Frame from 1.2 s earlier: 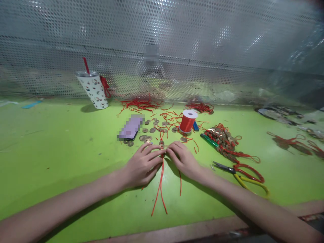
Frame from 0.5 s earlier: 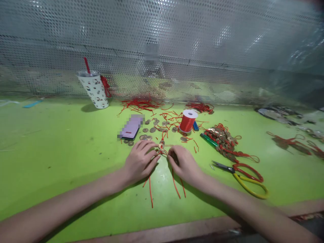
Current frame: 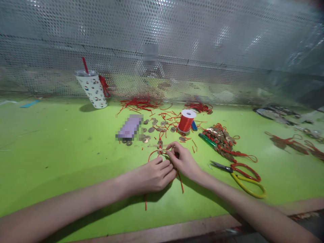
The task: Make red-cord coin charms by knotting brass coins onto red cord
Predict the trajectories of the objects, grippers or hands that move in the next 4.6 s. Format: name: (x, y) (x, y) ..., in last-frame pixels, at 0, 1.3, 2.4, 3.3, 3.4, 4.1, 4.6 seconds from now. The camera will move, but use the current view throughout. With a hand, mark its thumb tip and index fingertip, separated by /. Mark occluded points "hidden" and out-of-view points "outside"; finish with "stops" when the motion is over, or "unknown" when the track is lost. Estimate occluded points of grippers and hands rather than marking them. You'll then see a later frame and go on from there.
left hand: (170, 175)/(173, 173) (163, 158)/(166, 158) (161, 148)/(161, 151) (162, 151)/(159, 157) (162, 151)/(159, 157) (164, 157)/(168, 158) (166, 160)/(168, 161)
right hand: (167, 151)/(167, 151) (165, 154)/(164, 152) (166, 158)/(167, 157) (176, 151)/(175, 152) (176, 152)/(177, 155) (172, 150)/(180, 159) (170, 151)/(176, 160)

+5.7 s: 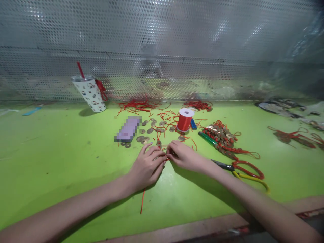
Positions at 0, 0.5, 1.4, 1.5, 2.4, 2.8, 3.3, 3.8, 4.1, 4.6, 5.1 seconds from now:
left hand: (165, 162)/(170, 160) (164, 170)/(170, 168) (167, 163)/(167, 159) (167, 161)/(166, 151) (167, 164)/(165, 149) (161, 162)/(157, 160) (155, 152)/(154, 156) (156, 152)/(155, 153) (156, 156)/(156, 155) (158, 161)/(159, 156) (159, 160)/(160, 153)
right hand: (169, 155)/(170, 157) (171, 135)/(173, 138) (166, 134)/(168, 135) (166, 134)/(168, 136) (167, 139)/(169, 131) (169, 139)/(171, 125) (161, 151)/(159, 153) (150, 173)/(154, 175) (157, 168)/(158, 164) (159, 161)/(160, 163) (161, 161)/(159, 160)

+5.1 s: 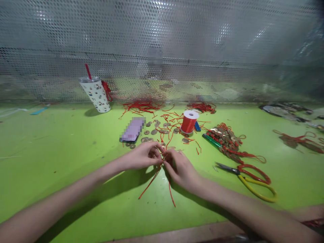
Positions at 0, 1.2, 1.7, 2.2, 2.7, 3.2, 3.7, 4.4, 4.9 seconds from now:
left hand: (164, 162)/(164, 155) (165, 149)/(160, 153) (164, 144)/(161, 143) (164, 141)/(160, 139) (156, 143)/(157, 155) (154, 167)/(162, 163) (170, 153)/(167, 160) (168, 154)/(167, 158) (170, 159)/(172, 160)
right hand: (165, 162)/(163, 161) (165, 163)/(162, 164) (163, 172)/(160, 172) (162, 176)/(161, 178) (168, 148)/(166, 150) (172, 143)/(174, 146) (163, 162)/(166, 161) (175, 170)/(176, 172) (176, 160)/(174, 162)

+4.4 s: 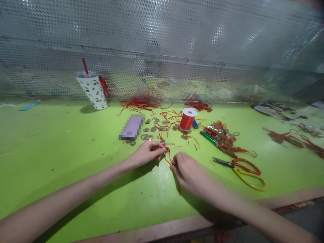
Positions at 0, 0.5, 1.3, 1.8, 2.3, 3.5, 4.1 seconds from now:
left hand: (168, 150)/(166, 155) (170, 155)/(171, 156) (164, 155)/(166, 154) (165, 156)/(168, 153) (159, 144)/(164, 141) (164, 146)/(159, 153) (167, 163)/(167, 163)
right hand: (175, 166)/(175, 168) (175, 156)/(173, 158) (165, 155)/(169, 163) (166, 154)/(173, 158) (166, 151)/(172, 157) (166, 153)/(168, 161) (166, 154)/(169, 161)

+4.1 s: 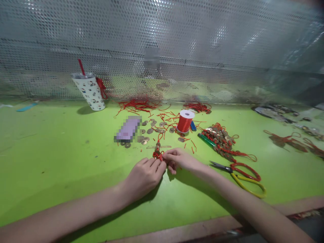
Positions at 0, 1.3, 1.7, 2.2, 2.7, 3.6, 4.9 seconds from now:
left hand: (162, 167)/(162, 166) (162, 159)/(162, 150) (163, 153)/(165, 152) (162, 154)/(161, 158) (163, 155)/(159, 159) (158, 158)/(160, 157) (158, 156)/(159, 157)
right hand: (162, 157)/(164, 165) (160, 150)/(165, 160) (160, 152)/(164, 162) (162, 153)/(163, 162) (161, 153)/(161, 158) (165, 149)/(167, 154) (163, 153)/(162, 153)

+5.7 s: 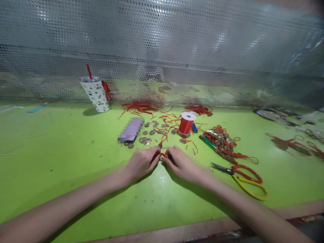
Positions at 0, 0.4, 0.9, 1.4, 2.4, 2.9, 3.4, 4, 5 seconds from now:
red-cord brass coin charm: (161, 153) (162, 151) (163, 152) (160, 150) (162, 157) (166, 150) (167, 156) (172, 158) (173, 154)
left hand: (159, 155)/(159, 155) (161, 151)/(160, 148) (166, 152)/(164, 163) (166, 152)/(162, 162) (165, 162)/(165, 169) (156, 148)/(155, 156) (157, 149)/(151, 160) (160, 153)/(153, 163) (156, 148)/(150, 157)
right hand: (164, 157)/(168, 162) (169, 150)/(170, 153) (167, 153)/(167, 157) (165, 161)/(162, 161) (162, 156)/(163, 162) (166, 150)/(163, 147) (167, 163)/(163, 154) (174, 159)/(169, 162) (175, 154)/(167, 153)

